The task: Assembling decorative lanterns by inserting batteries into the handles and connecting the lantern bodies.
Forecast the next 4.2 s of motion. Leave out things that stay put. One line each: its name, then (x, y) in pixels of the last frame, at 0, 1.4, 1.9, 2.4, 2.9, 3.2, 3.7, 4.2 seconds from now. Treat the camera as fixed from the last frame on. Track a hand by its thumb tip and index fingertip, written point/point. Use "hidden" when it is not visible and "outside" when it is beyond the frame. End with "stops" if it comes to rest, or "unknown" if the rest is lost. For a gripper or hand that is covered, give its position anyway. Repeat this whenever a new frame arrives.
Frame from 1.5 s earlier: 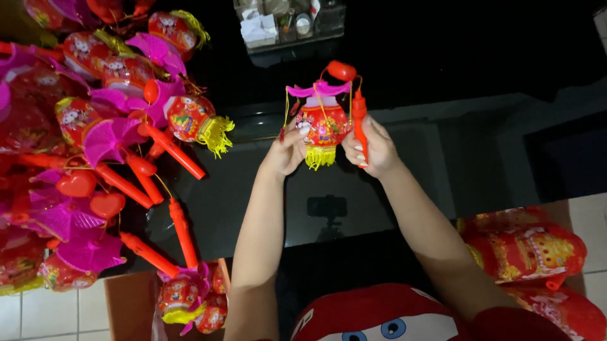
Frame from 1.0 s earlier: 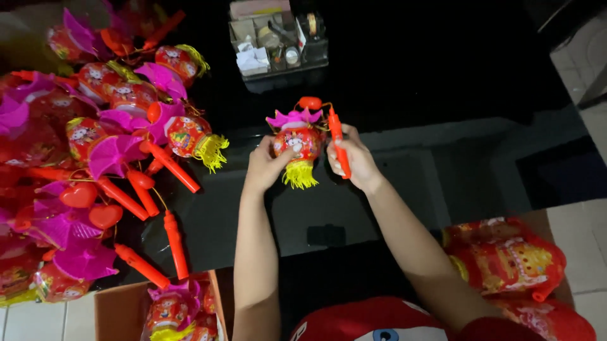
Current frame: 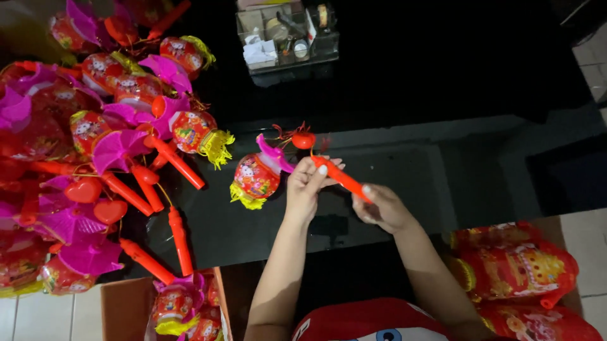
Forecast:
right hand: (363, 187)/(352, 203) (368, 194)/(367, 201) (364, 193)/(365, 197) (366, 192)/(366, 191) (355, 196)/(366, 187) (359, 194)/(363, 189) (354, 196)/(363, 184) (354, 193)/(360, 186)

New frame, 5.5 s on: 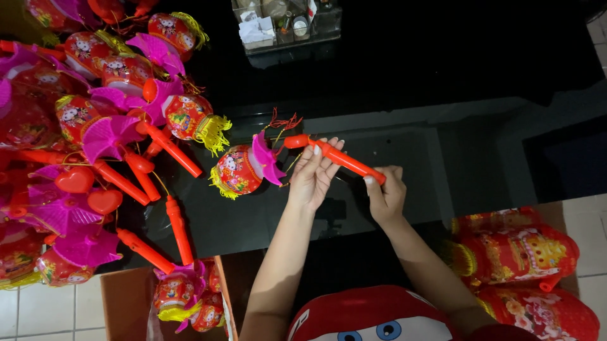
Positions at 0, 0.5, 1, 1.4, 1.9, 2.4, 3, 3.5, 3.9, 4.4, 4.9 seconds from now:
red plastic handle tube: (354, 165) (348, 169) (322, 197) (317, 204) (330, 163) (375, 123) (331, 171) (336, 157) (352, 129) (353, 118) (366, 157)
blue and white battery: hidden hidden (318, 159) (316, 160) (319, 166) (319, 170) (317, 164) (319, 155) (334, 131) (344, 115) (338, 118)
blue and white battery: hidden hidden hidden hidden hidden (326, 173) (322, 172) (326, 159) (343, 133) (347, 132) (353, 130)
left hand: (319, 149)/(325, 139) (310, 145)/(318, 138) (308, 143)/(322, 140) (307, 143)/(321, 141) (318, 146)/(332, 146) (316, 143)/(333, 142) (309, 142)/(322, 137) (307, 141)/(317, 136) (302, 141)/(309, 136) (323, 148)/(326, 137) (319, 148)/(323, 138)
right hand: (367, 177)/(368, 175) (353, 184)/(363, 173) (322, 212)/(321, 217) (320, 215)/(310, 225) (329, 156)/(334, 142) (406, 113)/(397, 109) (318, 177)/(321, 155) (322, 168)/(326, 151) (339, 143)/(342, 129) (340, 125)/(349, 108) (369, 164)/(372, 148)

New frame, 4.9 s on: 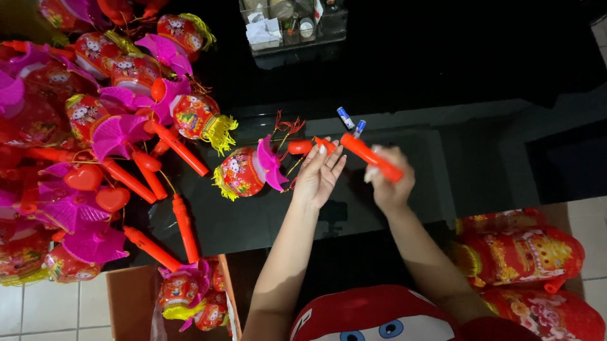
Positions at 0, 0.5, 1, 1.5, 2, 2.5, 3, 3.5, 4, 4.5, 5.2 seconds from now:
red plastic handle tube: (372, 157) (351, 179) (352, 177) (352, 175) stops
right hand: (374, 164)/(378, 149) (351, 186)/(352, 182) (349, 184)/(352, 178) (350, 181)/(356, 171) (350, 180)/(356, 173) (349, 179)/(357, 172) (348, 179)/(357, 172) (348, 178)/(359, 173) (346, 179)/(358, 169) (343, 179)/(358, 167) (348, 177)/(358, 170)

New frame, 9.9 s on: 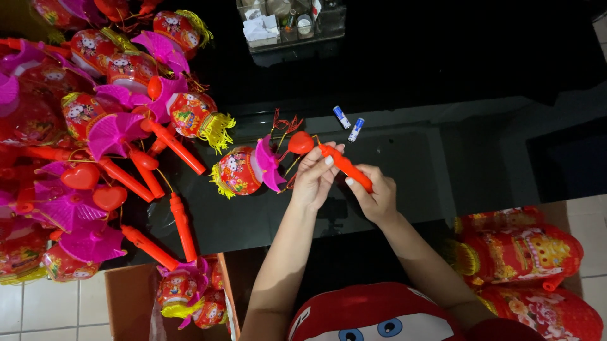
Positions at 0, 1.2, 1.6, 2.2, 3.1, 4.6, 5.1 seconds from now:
red lantern with pink roof and yellow tassel: (241, 170) (301, 221) (201, 298) (192, 338) (208, 306) stops
red plastic handle tube: (350, 170) (383, 198) (212, 254) (201, 296) (206, 287) stops
red lantern with pink roof, tassel and handle: (192, 114) (192, 114) (192, 114) (192, 114) (190, 110) hidden (363, 66)
left hand: (333, 159)/(333, 143) (314, 291)/(265, 215) (217, 311)/(196, 293) (181, 335)/(182, 334) (150, 330)/outside (239, 184)/(157, 185) (259, 91)/(254, 47)
right hand: (350, 177)/(354, 169) (370, 224)/(362, 196) (216, 271)/(201, 262) (204, 331)/(197, 316) (190, 134)/(188, 79) unknown

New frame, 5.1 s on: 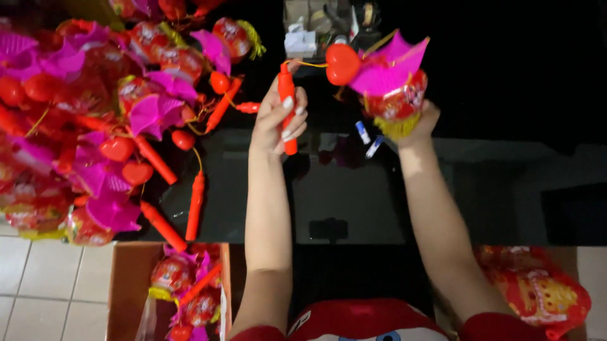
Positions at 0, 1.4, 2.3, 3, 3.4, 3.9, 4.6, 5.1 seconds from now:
red lantern with pink roof, tassel and handle: (394, 90) (344, 146) (348, 136) (343, 136) (332, 131) (337, 136) (333, 133) (330, 117)
left hand: (296, 99)/(297, 61) (372, 78)/(366, 76) (371, 84)/(363, 81) (351, 79)/(344, 79) (344, 78)/(337, 78) (330, 77)/(325, 78) (318, 75)/(314, 79) (308, 68)/(307, 74)
right hand: (396, 100)/(405, 33) (378, 115)/(368, 78) (361, 106)/(355, 94) (377, 105)/(374, 99) (372, 103)/(371, 100) (366, 115)/(357, 113) (367, 111)/(363, 113) (381, 114)/(377, 103)

